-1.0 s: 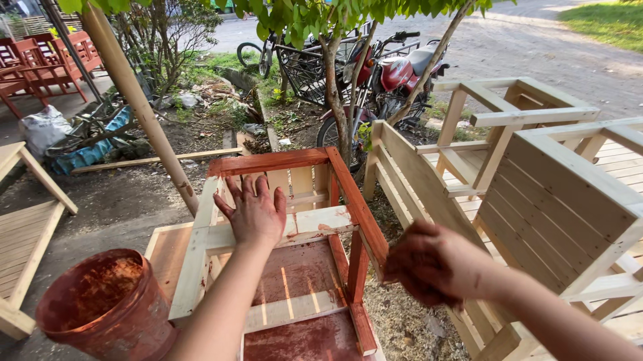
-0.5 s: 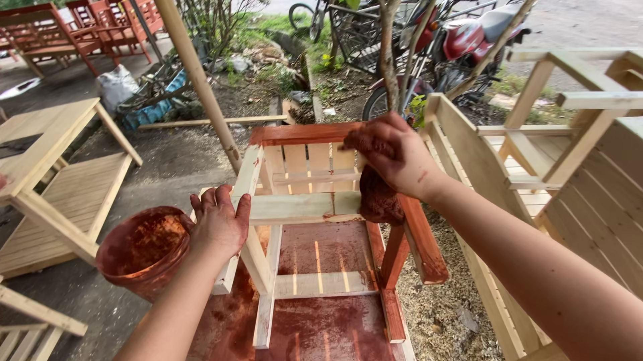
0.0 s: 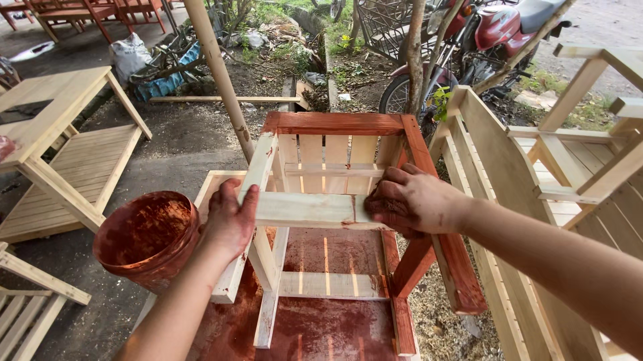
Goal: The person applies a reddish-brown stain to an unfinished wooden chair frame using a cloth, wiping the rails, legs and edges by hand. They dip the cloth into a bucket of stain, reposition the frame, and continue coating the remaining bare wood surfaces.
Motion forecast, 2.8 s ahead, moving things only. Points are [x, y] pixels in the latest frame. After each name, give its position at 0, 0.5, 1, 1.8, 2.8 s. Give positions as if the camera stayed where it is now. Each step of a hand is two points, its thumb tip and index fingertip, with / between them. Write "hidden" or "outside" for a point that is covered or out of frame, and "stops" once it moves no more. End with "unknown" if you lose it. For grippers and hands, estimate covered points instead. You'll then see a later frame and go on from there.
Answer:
stain-soaked reddish-brown cloth: [390, 213] [281, 209] [274, 213] [422, 228] [394, 212]
left hand: [253, 188]/[234, 184] [239, 177]/[231, 172] [246, 183]/[223, 171] [251, 176]/[228, 167] [257, 178]/[240, 171]
right hand: [381, 223]/[374, 200] [270, 216]/[279, 204] [265, 221]/[265, 202] [402, 210]/[417, 201] [380, 210]/[382, 195]

